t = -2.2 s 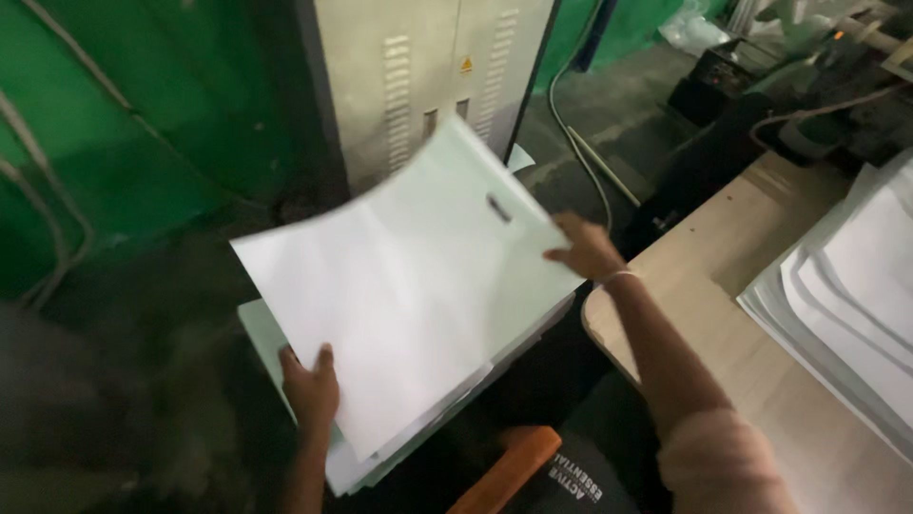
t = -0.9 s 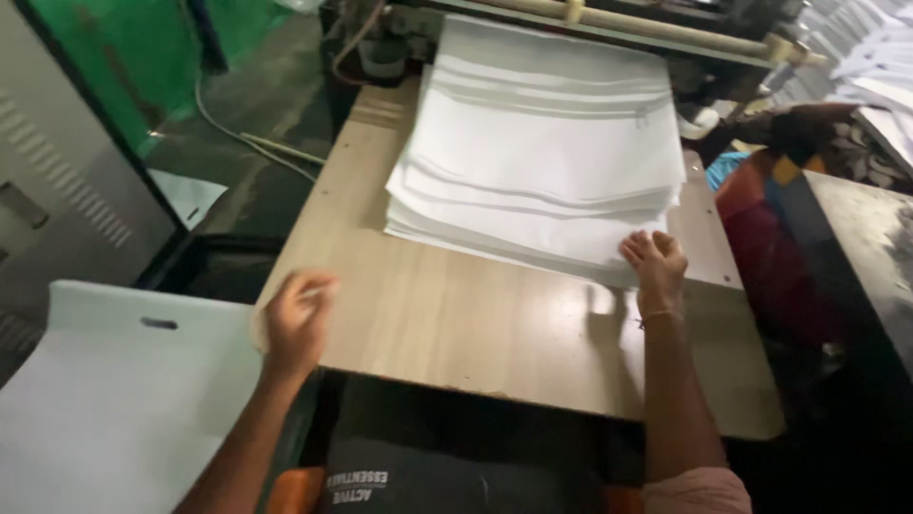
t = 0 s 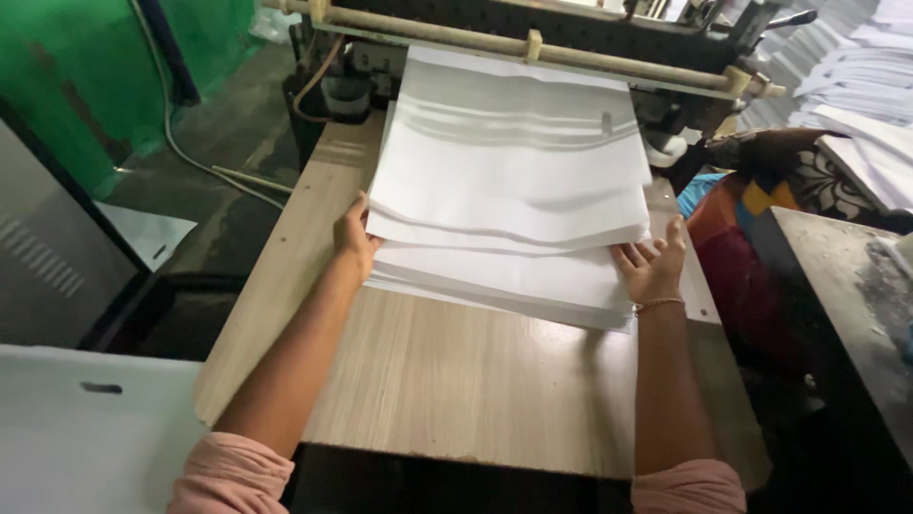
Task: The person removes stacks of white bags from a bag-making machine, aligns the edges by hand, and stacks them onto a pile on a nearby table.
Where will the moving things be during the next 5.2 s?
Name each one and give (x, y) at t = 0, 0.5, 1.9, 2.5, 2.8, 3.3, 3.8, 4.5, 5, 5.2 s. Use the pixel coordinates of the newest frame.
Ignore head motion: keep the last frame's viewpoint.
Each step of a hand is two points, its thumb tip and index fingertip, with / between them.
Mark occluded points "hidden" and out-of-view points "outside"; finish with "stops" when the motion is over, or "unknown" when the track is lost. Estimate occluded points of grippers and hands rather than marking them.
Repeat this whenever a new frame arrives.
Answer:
stack of white bags: (511, 174) (511, 178) (470, 434) (464, 492) (456, 508) (466, 473) (498, 336) (501, 330) (531, 346) (533, 348)
left hand: (361, 192)/(378, 198) (392, 190)/(381, 196) (334, 325)/(332, 319) (285, 502)/(273, 466) (249, 513)/(293, 498) outside/(272, 468) (300, 386)/(268, 334) (292, 342)/(243, 293) (263, 385)/(204, 332) (247, 408)/(171, 345)
right hand: (681, 220)/(655, 242) (631, 202)/(637, 211) (638, 450)/(648, 435) (631, 511)/(630, 491) outside outside/(627, 491) (684, 426)/(686, 366) (740, 402)/(727, 329) (721, 378)/(712, 335) (725, 363)/(713, 328)

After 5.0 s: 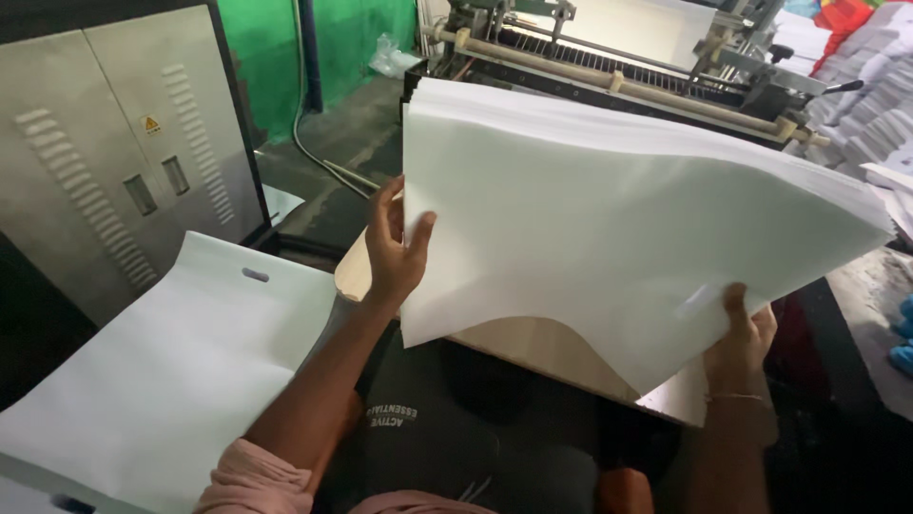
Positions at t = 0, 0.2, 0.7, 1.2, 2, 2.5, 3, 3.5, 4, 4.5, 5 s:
stack of white bags: (599, 236) (601, 234) (585, 235) (568, 222) (582, 240) (574, 248) (565, 240) (535, 299) (511, 339) (477, 332) (478, 331)
left hand: (432, 215)/(404, 178) (432, 212)/(404, 165) (440, 217)/(396, 154) (423, 204)/(422, 180) (443, 211)/(427, 162) (430, 221)/(415, 186) (427, 230)/(418, 211) (419, 258)/(408, 246) (421, 301)/(391, 248) (606, 347)/(575, 320) (557, 331)/(531, 308)
right hand: (736, 288)/(735, 268) (742, 283)/(738, 268) (736, 285)/(733, 262) (751, 263)/(743, 243) (766, 289)/(766, 259) (762, 294)/(765, 267) (718, 298)/(731, 275) (693, 335)/(671, 340) (635, 433)/(663, 406) (555, 416)/(599, 370) (653, 383)/(633, 377)

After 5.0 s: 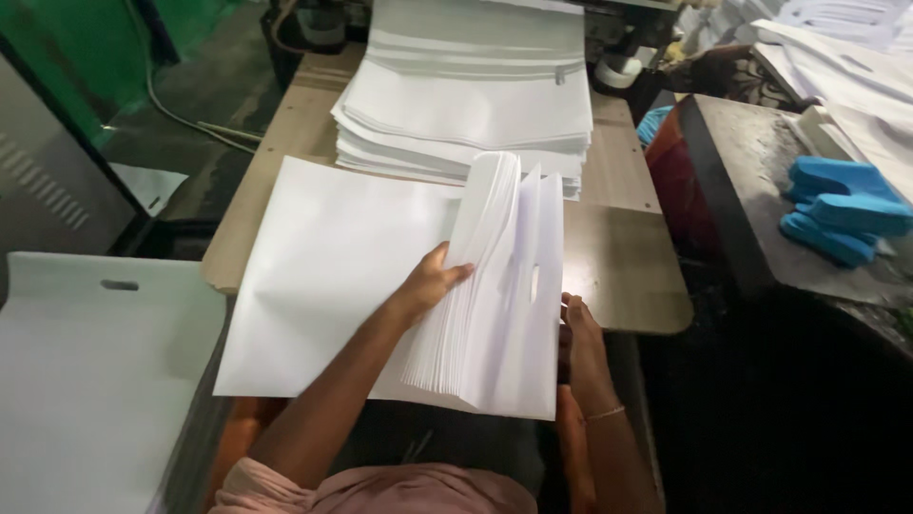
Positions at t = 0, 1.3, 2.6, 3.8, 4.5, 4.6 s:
left hand: (475, 265)/(448, 246) (469, 273)/(467, 248) (470, 267)/(490, 255) (486, 264)/(515, 259) (519, 272)/(515, 276) (525, 286)/(495, 262)
right hand: (574, 299)/(559, 294) (575, 317)/(559, 310) (595, 301)/(561, 302) (587, 297)/(554, 296) (526, 319)/(555, 290) (514, 325)/(548, 288)

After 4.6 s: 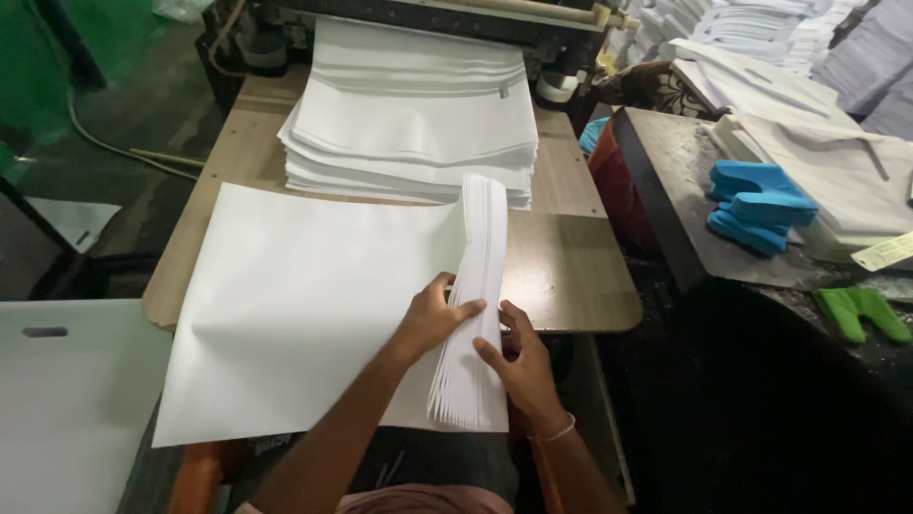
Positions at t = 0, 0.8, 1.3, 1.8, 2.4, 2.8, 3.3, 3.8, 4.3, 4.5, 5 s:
stack of white bags: (340, 311) (346, 316) (383, 319) (372, 330) (373, 326) (377, 138) (397, 178) (375, 159) (400, 262) (405, 320) (367, 304)
left hand: (483, 302)/(452, 280) (452, 295)/(474, 294) (242, 321)/(188, 306) (237, 337)/(207, 322) (245, 280)/(238, 274) (213, 211)/(203, 195) (206, 216)/(174, 177) (198, 222)/(155, 182) (247, 219)/(215, 198) (328, 279)/(287, 232) (498, 300)/(463, 266)
right hand: (475, 341)/(505, 301) (521, 337)/(527, 321) (522, 354)/(522, 325) (514, 339)/(525, 338) (508, 271)/(509, 273) (575, 201)/(578, 173) (571, 195)/(570, 179) (538, 217)/(540, 205) (535, 242)/(525, 254) (531, 300)/(530, 300) (533, 284)/(513, 271)

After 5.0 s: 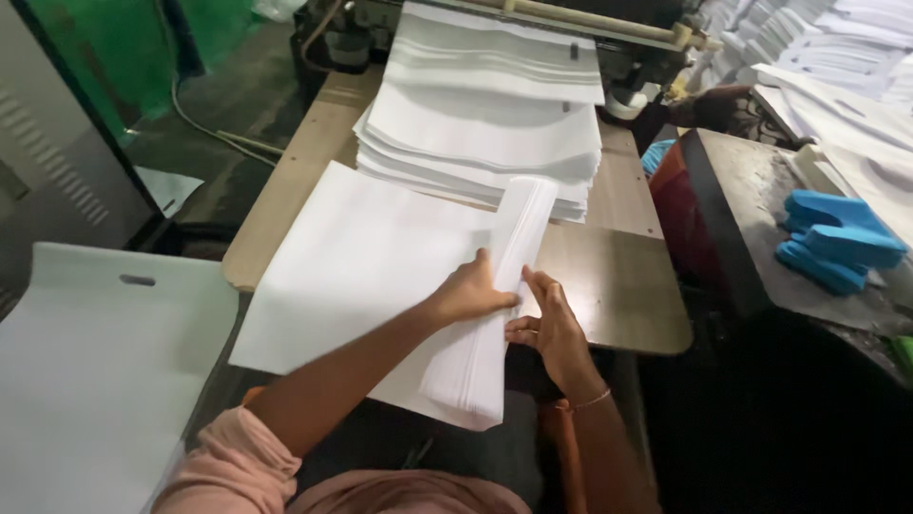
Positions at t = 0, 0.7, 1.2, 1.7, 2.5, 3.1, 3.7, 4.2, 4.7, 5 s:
stack of white bags: (392, 293) (459, 233) (480, 324) (157, 329) (107, 502) outside outside (85, 500) (80, 371) (80, 371)
left hand: (519, 300)/(487, 265) (311, 201)/(310, 199) (307, 317)/(313, 308) outside outside outside outside outside outside (249, 263)/(252, 258)
right hand: (556, 287)/(536, 274) (627, 328)/(612, 326) (594, 361)/(611, 332) (240, 274)/(258, 239) (201, 338)/(210, 323) (204, 304)/(223, 301) (218, 301)/(239, 301) (203, 388)/(219, 388) (310, 312)/(308, 306) (563, 163)/(560, 168)

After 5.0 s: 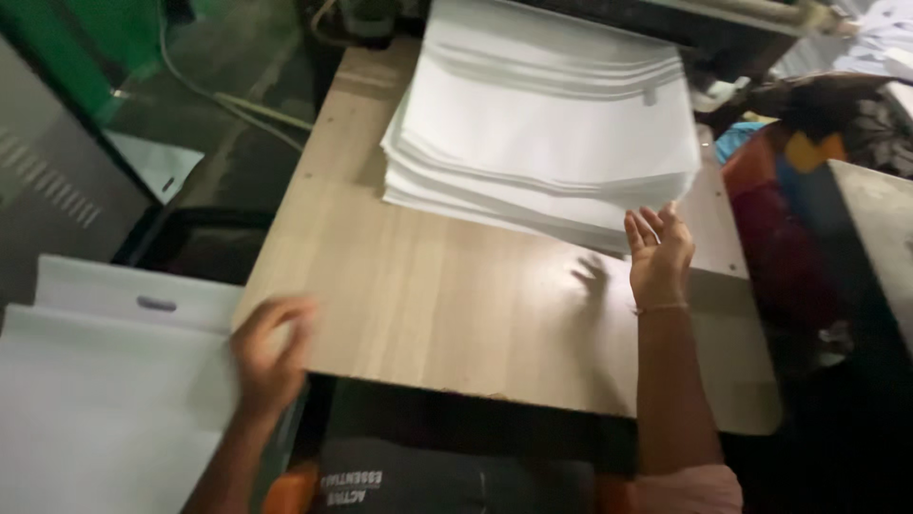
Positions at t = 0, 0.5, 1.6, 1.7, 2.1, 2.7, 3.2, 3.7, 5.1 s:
stack of white bags: (549, 121) (549, 121) (545, 111) (545, 106) (538, 119) (500, 315) (491, 352) (605, 265) (525, 347)
left hand: (304, 317)/(306, 309) (393, 164)/(416, 175) (396, 101)/(408, 112) (399, 100)/(410, 113) (416, 133)/(401, 125) (346, 350)/(336, 340) (365, 278)/(361, 283) (298, 250)/(267, 203) (303, 287)/(278, 248)
right hand: (672, 208)/(661, 207) (690, 204)/(656, 216) (712, 158)/(672, 173) (711, 146)/(664, 162) (660, 162)/(658, 161) (644, 428)/(649, 365) (640, 326)/(622, 332) (836, 357)/(856, 284) (734, 349)/(716, 339)

